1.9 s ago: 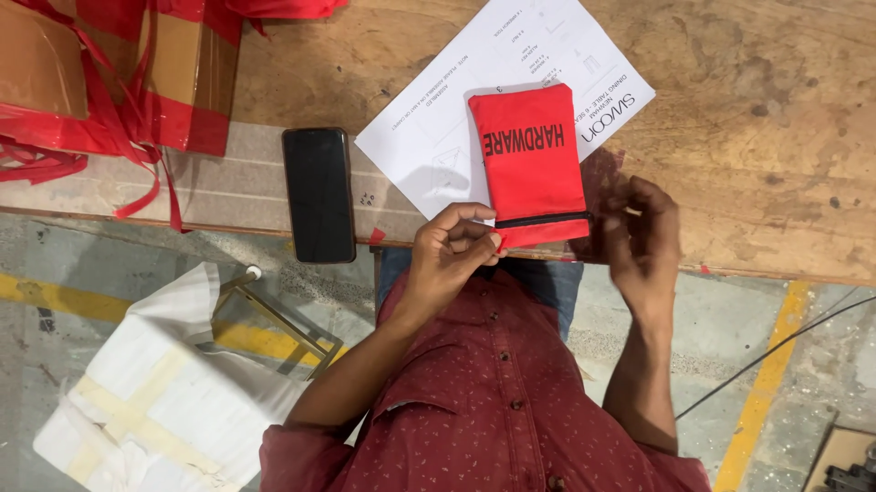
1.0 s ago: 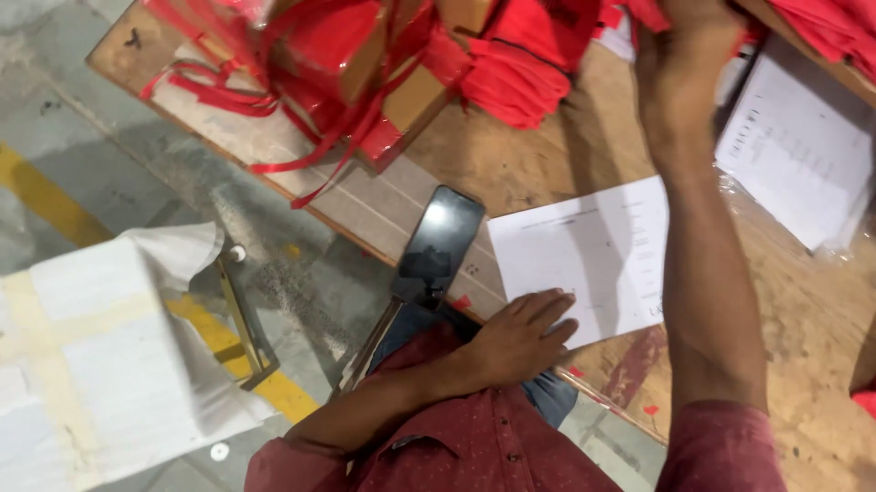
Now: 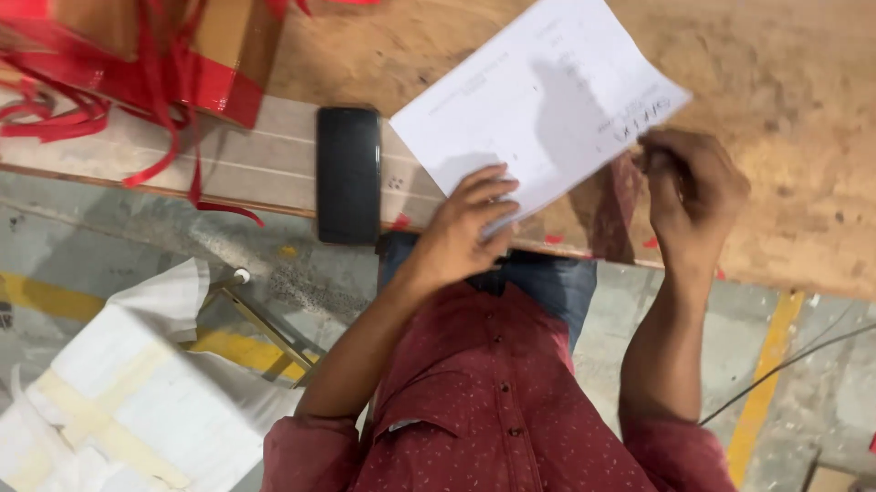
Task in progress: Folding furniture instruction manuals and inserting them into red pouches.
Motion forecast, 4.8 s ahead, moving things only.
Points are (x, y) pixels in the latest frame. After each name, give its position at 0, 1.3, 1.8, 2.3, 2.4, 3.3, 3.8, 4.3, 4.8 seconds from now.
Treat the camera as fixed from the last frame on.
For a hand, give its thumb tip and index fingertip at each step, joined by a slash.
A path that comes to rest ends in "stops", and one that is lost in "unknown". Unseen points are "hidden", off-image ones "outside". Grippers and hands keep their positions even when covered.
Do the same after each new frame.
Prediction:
wooden drawer: hidden hidden hidden hidden hidden hidden (543, 344) (558, 476) (558, 476)
stack of wood care sheets: hidden hidden hidden hidden hidden hidden (591, 289) (591, 289) (574, 351)
table assembly instruction sheet: (538, 112) (563, 117) (572, 127) (581, 135) stops
left hand: (511, 230)/(517, 209) (537, 215)/(523, 195) (556, 247)/(549, 222) (428, 215)/(429, 197) (425, 202)/(443, 194) (380, 185)/(354, 173) (349, 277)/(341, 278) (390, 405)/(386, 401) (463, 398)/(478, 383)
right hand: (660, 162)/(647, 145) (531, 330)/(516, 324) (505, 334)/(495, 328) (504, 328)/(496, 316) (500, 327)/(492, 316) (504, 314)/(496, 301) (536, 385)/(530, 364) (598, 436)/(617, 395) (594, 421)/(618, 383)

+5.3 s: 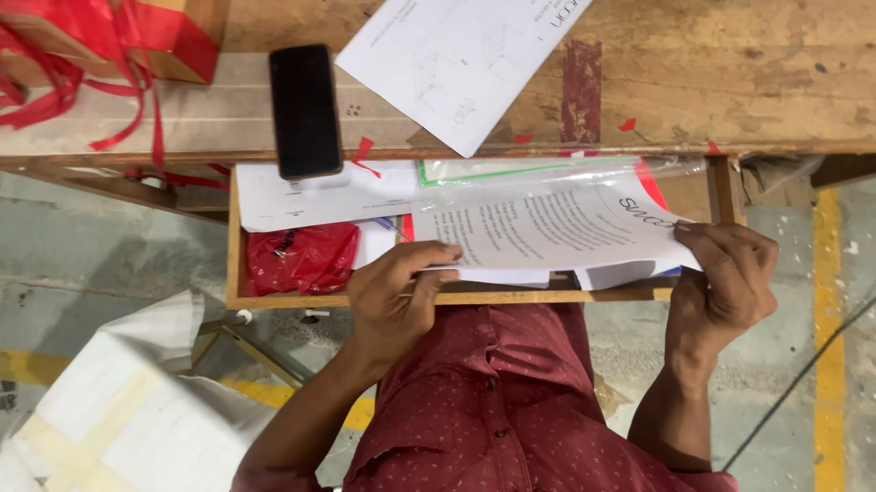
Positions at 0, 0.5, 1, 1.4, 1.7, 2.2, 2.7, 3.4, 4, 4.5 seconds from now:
wooden drawer: (486, 232) (486, 232) (486, 232) (506, 224) (491, 224) (521, 200) hidden hidden hidden hidden
stack of wood care sheets: (547, 225) (701, 162) (741, 20) (703, 22) (693, 37) (703, 36) (715, 35) (690, 48) (692, 63) (692, 63)
left hand: (442, 259)/(446, 253) (617, 353)/(620, 339) (537, 305)/(548, 282) (475, 296)/(492, 272) (474, 302)/(490, 291) (495, 226)/(517, 227) (473, 118)/(513, 91) (661, 158)/(673, 119) (658, 150)/(660, 139) (667, 134)/(673, 117)
right hand: (689, 281)/(682, 231) (825, 374)/(686, 250) (778, 70)/(780, 48) (750, 73)/(771, 60) (771, 75)/(781, 69) unknown

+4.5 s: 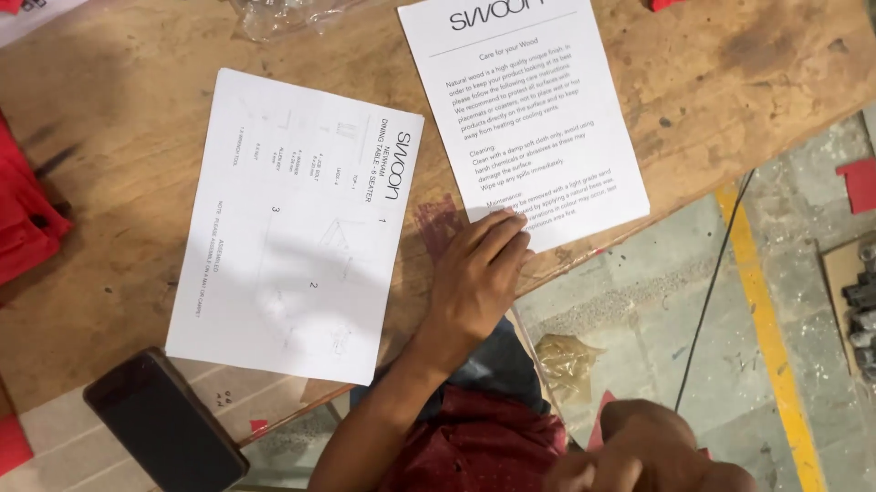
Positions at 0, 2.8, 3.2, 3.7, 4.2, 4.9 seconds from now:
table assembly instruction sheet: (297, 225) (334, 229) (314, 234) (326, 213) (367, 206) (476, 162)
single wood care sheet: (523, 109) (523, 109) (497, 168) (517, 167) (515, 175) (465, 201)
left hand: (527, 254)/(525, 233) (358, 384)/(352, 369) (365, 368)/(362, 362) (348, 344)/(335, 359) (444, 298)/(431, 280) (374, 261)/(105, 229)
right hand: (714, 418)/(676, 400) (642, 220)/(623, 230) (605, 215)/(582, 219) (616, 197)/(612, 246) (594, 252)/(583, 270) (604, 212)/(624, 196)

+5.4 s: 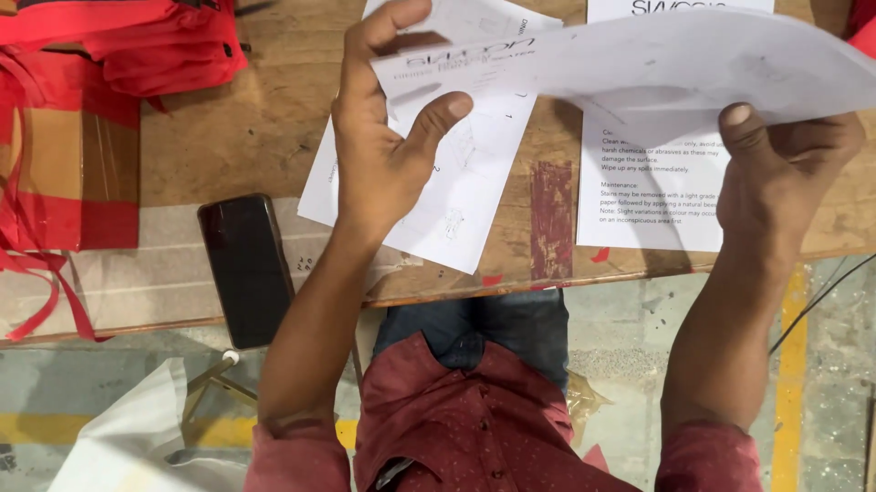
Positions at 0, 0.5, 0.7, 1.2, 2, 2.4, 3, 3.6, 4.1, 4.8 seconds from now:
table assembly instruction sheet: (623, 66) (642, 50) (633, 49) (586, 48) (612, 120) (608, 126) (623, 144) (601, 177) (471, 168) (575, 160)
single wood care sheet: (643, 66) (656, 47) (649, 46) (601, 45) (600, 127) (601, 128) (618, 149) (601, 187) (468, 198) (590, 177)
left hand: (473, 99)/(425, 32) (459, 85)/(429, 55) (448, 82)/(422, 62) (518, 120)/(541, 63) (502, 117)/(527, 79) (526, 101)/(542, 75) (553, 101)/(569, 79) (501, 108)/(522, 75) (739, 172)/(730, 164) (482, 29)/outside
right hand: (732, 112)/(763, 91) (727, 88)/(748, 62) (758, 74)/(776, 38) (596, 139)/(605, 133) (648, 138)/(787, 55) (609, 116)/(679, 36) (648, 101)/(788, 33) (738, 168)/(713, 142) (679, 199)/(677, 177) (684, 182)/(677, 189)

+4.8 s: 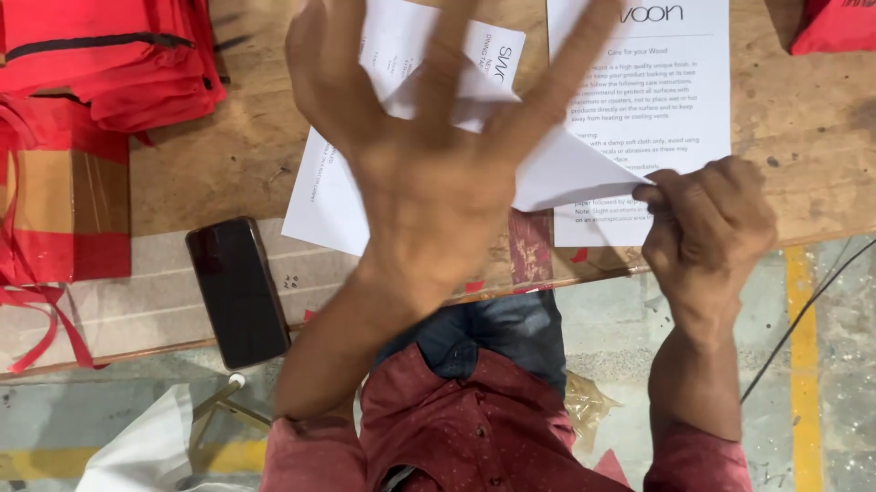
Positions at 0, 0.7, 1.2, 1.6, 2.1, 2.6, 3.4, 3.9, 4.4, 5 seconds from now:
table assembly instruction sheet: (554, 164) (599, 115) (602, 191) (585, 176) (530, 184) (575, 125) (571, 136) (563, 137) (568, 141) (651, 158)
single wood care sheet: (554, 164) (599, 115) (602, 191) (585, 176) (530, 184) (575, 125) (571, 136) (563, 137) (568, 141) (651, 158)
left hand: (452, 37)/outside (510, 116)/(520, 149) (493, 151)/(519, 158) (518, 161)/(511, 81) (539, 178)/(508, 82) (523, 142)/(524, 105) (513, 152)/(522, 120) (527, 164)/(526, 131) (500, 150)/(498, 128) (461, 125)/(495, 111)
right hand: (657, 180)/(651, 186) (674, 137)/(674, 126) (685, 128)/(683, 142) (680, 142)/(673, 149) (532, 154)/(520, 121) (611, 73)/(620, 30) (603, 124)/(598, 98) (616, 140)/(622, 117) (613, 183)/(632, 71) (680, 139)/(681, 98)

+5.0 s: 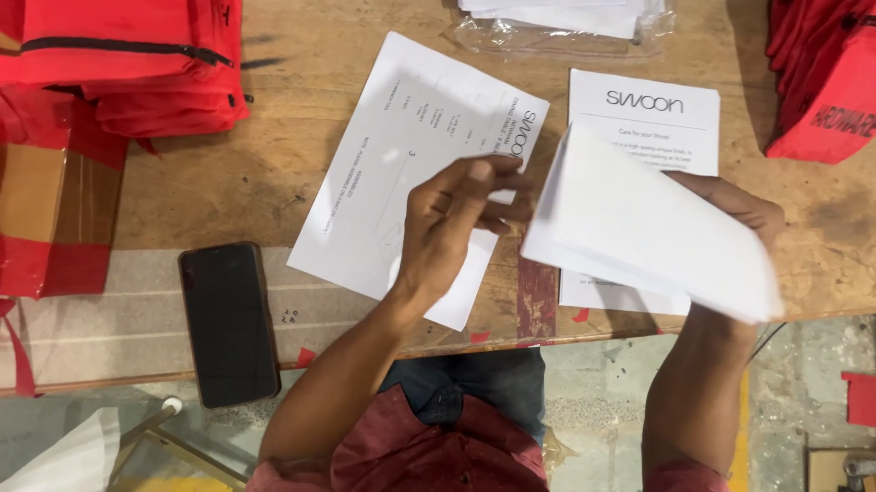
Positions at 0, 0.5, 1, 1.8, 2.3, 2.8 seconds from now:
table assembly instruction sheet: (643, 225) (629, 248) (603, 265) (598, 246) (602, 230) (524, 228)
single wood care sheet: (643, 225) (629, 248) (603, 265) (598, 246) (602, 230) (524, 228)
left hand: (486, 175)/(514, 165) (516, 196)/(521, 171) (509, 206)/(524, 195) (532, 218)/(536, 197) (507, 200)/(469, 164) (515, 211)/(469, 176)
right hand: (672, 214)/(672, 177) (637, 227)/(623, 203) (636, 248)/(629, 230) (646, 211)/(638, 167) (714, 231)/(699, 215) (534, 218)/(536, 203)

